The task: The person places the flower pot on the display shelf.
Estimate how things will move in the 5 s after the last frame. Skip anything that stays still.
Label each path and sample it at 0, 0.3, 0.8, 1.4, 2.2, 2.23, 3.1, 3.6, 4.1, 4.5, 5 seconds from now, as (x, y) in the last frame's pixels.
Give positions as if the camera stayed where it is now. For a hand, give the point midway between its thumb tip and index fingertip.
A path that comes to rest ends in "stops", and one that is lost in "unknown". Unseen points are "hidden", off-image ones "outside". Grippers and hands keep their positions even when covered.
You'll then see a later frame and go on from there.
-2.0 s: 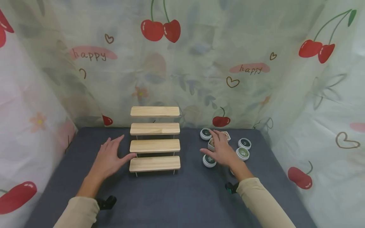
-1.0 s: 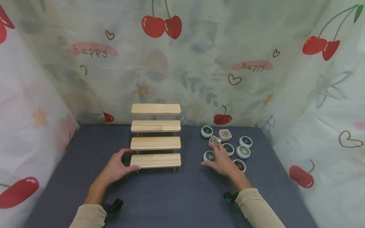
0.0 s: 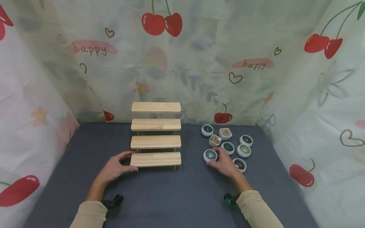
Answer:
round white pot with speckled teal top: (210, 156) (208, 154) (199, 149) (177, 149) (151, 157) (150, 157) (141, 157) stops
right hand: (209, 154) (206, 152) (198, 148) (177, 149) (153, 157) (152, 157) (142, 155) (142, 155) (147, 154) (157, 150) (176, 141)

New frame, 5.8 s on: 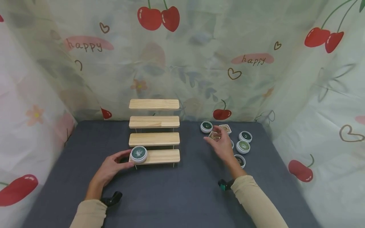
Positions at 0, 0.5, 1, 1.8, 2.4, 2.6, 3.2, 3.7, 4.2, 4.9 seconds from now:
square white pot with pebbles: (214, 136) (214, 137) (214, 137) (214, 136) (212, 132) (208, 132) (190, 136) (176, 144) (165, 150) (163, 152)
right hand: (208, 131) (212, 132) (213, 133) (212, 135) (210, 132) (207, 131) (190, 136) (176, 143) (167, 149) (163, 151)

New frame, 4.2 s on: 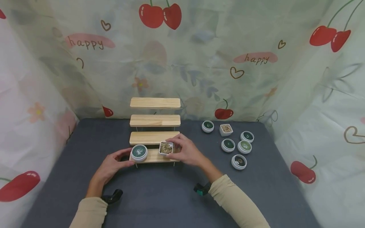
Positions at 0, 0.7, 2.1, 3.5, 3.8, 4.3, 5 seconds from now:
right hand: (167, 148) (164, 150) (180, 134) (205, 121) (204, 122) stops

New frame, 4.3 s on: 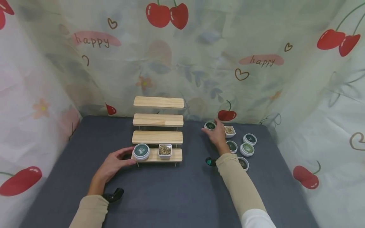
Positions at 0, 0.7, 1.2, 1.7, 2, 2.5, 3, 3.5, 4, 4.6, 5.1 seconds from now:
round white pot with dark green top: (210, 127) (210, 127) (208, 124) (203, 118) (198, 116) (182, 118) (164, 125) (150, 132) (145, 134) stops
right hand: (208, 123) (209, 125) (206, 122) (202, 117) (196, 115) (181, 118) (164, 126) (150, 133) (145, 134) stops

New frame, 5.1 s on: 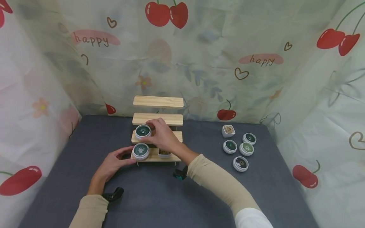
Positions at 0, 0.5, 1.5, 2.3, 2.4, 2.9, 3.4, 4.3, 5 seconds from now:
round white pot with dark green top: (230, 147) (230, 147) (230, 147) (230, 147) (230, 147) (230, 147) (229, 147) (215, 135) (187, 129)
right hand: (145, 131) (160, 127) (211, 126) (229, 138) (229, 139) (227, 143) (227, 144) (214, 133) (186, 128)

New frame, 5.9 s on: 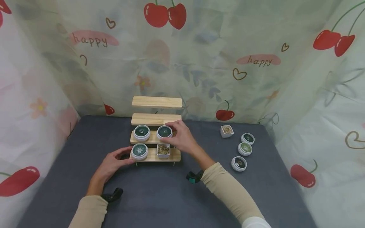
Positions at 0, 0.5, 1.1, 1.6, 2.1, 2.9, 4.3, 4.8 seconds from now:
right hand: (164, 132) (163, 131) (170, 130) (185, 129) (205, 128) (236, 136) (244, 147) (244, 147)

